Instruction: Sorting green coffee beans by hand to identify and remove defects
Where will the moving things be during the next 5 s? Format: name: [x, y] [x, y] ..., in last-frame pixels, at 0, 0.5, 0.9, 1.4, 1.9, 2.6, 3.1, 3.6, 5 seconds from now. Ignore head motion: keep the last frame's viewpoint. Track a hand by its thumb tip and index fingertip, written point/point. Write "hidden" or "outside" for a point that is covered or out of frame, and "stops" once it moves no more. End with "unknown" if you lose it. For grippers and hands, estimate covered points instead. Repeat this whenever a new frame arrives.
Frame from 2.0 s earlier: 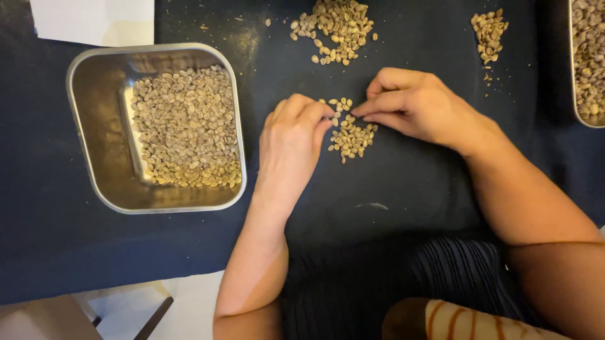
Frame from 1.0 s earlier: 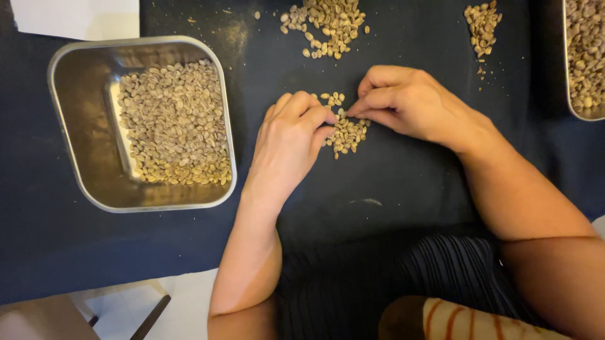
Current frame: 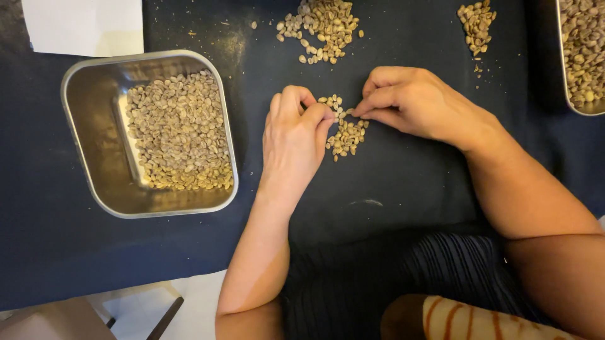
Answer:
small pile of green coffee beans: [345, 134] [345, 134] [345, 134] [345, 134] [345, 134] [337, 138] [336, 127] stops
left hand: [328, 118]/[326, 119] [308, 124]/[311, 115] [321, 133]/[315, 118] [320, 118]/[319, 117] [320, 120]/[320, 112] [341, 158]/[337, 136] [320, 142]/[322, 134] [322, 139]/[318, 124] [345, 153]/[331, 133]
right hand: [363, 118]/[355, 115] [363, 127]/[357, 122] [360, 109]/[353, 108] [368, 120]/[362, 118] [386, 87]/[386, 84] [352, 153]/[356, 140] [359, 136]/[358, 133] [350, 134]/[355, 133] [376, 126]/[370, 121]

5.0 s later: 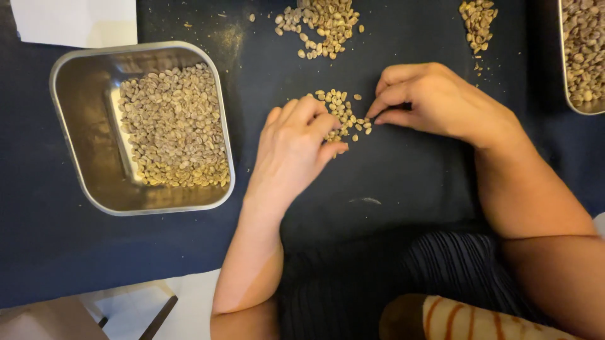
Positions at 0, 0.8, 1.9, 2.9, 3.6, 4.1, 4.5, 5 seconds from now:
left hand: [345, 151]/[331, 129] [317, 119]/[312, 116] [326, 128]/[327, 123] [325, 144]/[318, 150] [313, 118]/[331, 96] [301, 101]/[310, 84] [324, 121]/[326, 111] [320, 171]/[293, 112]
right hand: [376, 124]/[370, 118] [337, 151]/[343, 146] [350, 129]/[357, 126] [366, 115]/[363, 113] [352, 116]/[349, 115] [345, 123]/[347, 119] [342, 115]/[332, 92] [374, 153]/[354, 99]

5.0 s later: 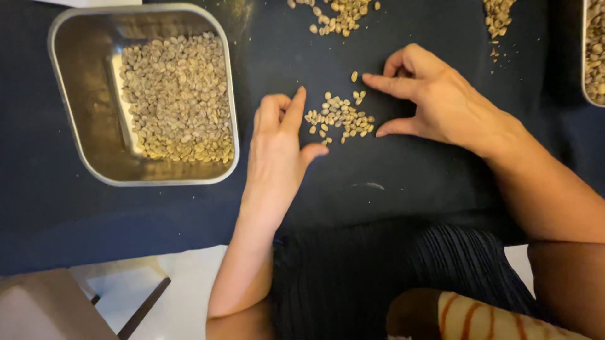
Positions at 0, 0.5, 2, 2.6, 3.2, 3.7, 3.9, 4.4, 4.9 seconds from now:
small pile of green coffee beans: [341, 117] [341, 117] [324, 113] [340, 102] stops
left hand: [324, 153]/[301, 90] [316, 138]/[310, 106] [309, 115]/[317, 102] [318, 119]/[325, 101] [324, 125]/[328, 99] [305, 117]/[324, 98] [305, 119]/[308, 93] [318, 132]/[317, 101] [333, 112]/[355, 89]
right hand: [381, 137]/[364, 79] [340, 126]/[348, 121] [334, 127]/[342, 123] [369, 117]/[364, 102] [367, 123]/[361, 109] [380, 97]/[372, 86] [380, 140]/[374, 104] [357, 117]/[355, 111] [362, 112]/[355, 108]

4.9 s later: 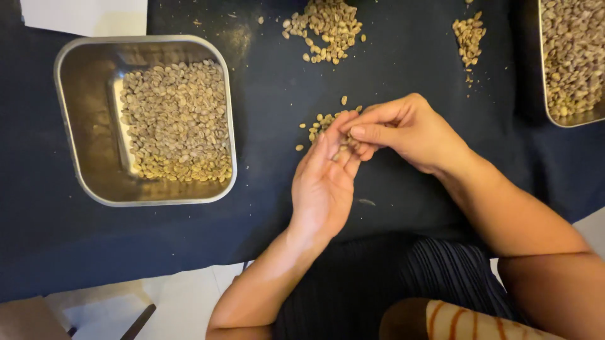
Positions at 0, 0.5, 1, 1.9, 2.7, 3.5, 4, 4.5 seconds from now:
handful of green coffee beans: [349, 143] [351, 145] [352, 156] [191, 147] [357, 172] [284, 158] hidden hidden
left hand: [325, 134]/[344, 112] [319, 133]/[348, 112] [314, 136]/[360, 120] [184, 154]/[161, 111] [354, 169]/[370, 143] [289, 173]/[299, 127] [229, 132]/[204, 100] [310, 137]/[300, 106]
right hand: [351, 134]/[344, 129] [355, 131]/[348, 132] [395, 97]/[389, 85] [375, 106]/[362, 95] [382, 127]/[370, 114] [392, 117]/[382, 104] [373, 139]/[357, 100] [339, 143]/[330, 134]

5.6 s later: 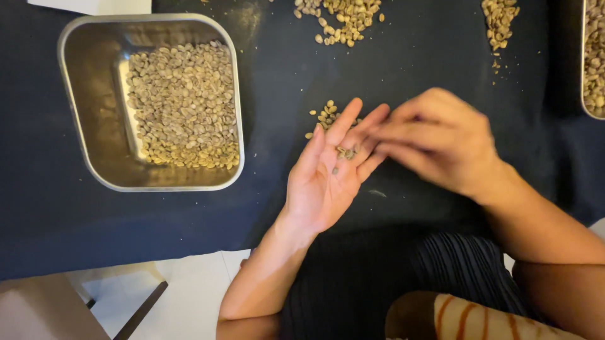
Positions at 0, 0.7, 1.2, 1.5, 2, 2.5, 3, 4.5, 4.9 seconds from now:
handful of green coffee beans: [345, 153] [354, 163] [354, 163] [236, 148] hidden hidden hidden hidden hidden
handful of green coffee beans: hidden hidden hidden hidden hidden [372, 127] [345, 162] [302, 158] [325, 168]
left hand: [320, 128]/[359, 100] [310, 131]/[366, 103] [325, 128]/[374, 119] [218, 135]/[214, 91] [277, 142]/[278, 107] [323, 137]/[322, 104] [321, 128]/[371, 112] [300, 148]/[295, 117] [315, 155]/[320, 113]
right hand: [380, 145]/[372, 131] [383, 169]/[364, 169] [386, 168]/[382, 157] [404, 131]/[398, 110] [344, 152]/[343, 105] [350, 133]/[352, 127] [389, 135]/[378, 124] [386, 115]/[366, 104] [363, 144]/[349, 120]

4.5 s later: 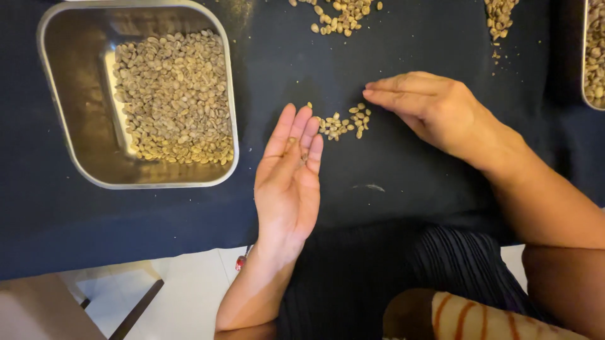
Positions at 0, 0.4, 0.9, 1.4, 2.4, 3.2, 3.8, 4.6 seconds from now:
small pile of green coffee beans: [342, 123] [342, 123] [342, 123] [342, 123] [342, 123] [342, 123] [324, 126] hidden
handful of green coffee beans: [299, 151] [322, 161] [335, 157] [334, 158] [336, 153] [281, 141] hidden hidden
left hand: [297, 142]/[291, 110] [312, 148]/[317, 105] [282, 138]/[341, 103] [309, 139]/[338, 101] [296, 133]/[343, 100] [234, 131]/[275, 83] [214, 132]/[179, 84] [319, 111]/[371, 90]
right hand: [385, 107]/[365, 95] [361, 136]/[347, 112] [368, 132]/[369, 138] [367, 123]/[363, 121] [343, 162]/[340, 159] [486, 23]/[468, 10] [344, 141]/[321, 129] [396, 144]/[374, 139]

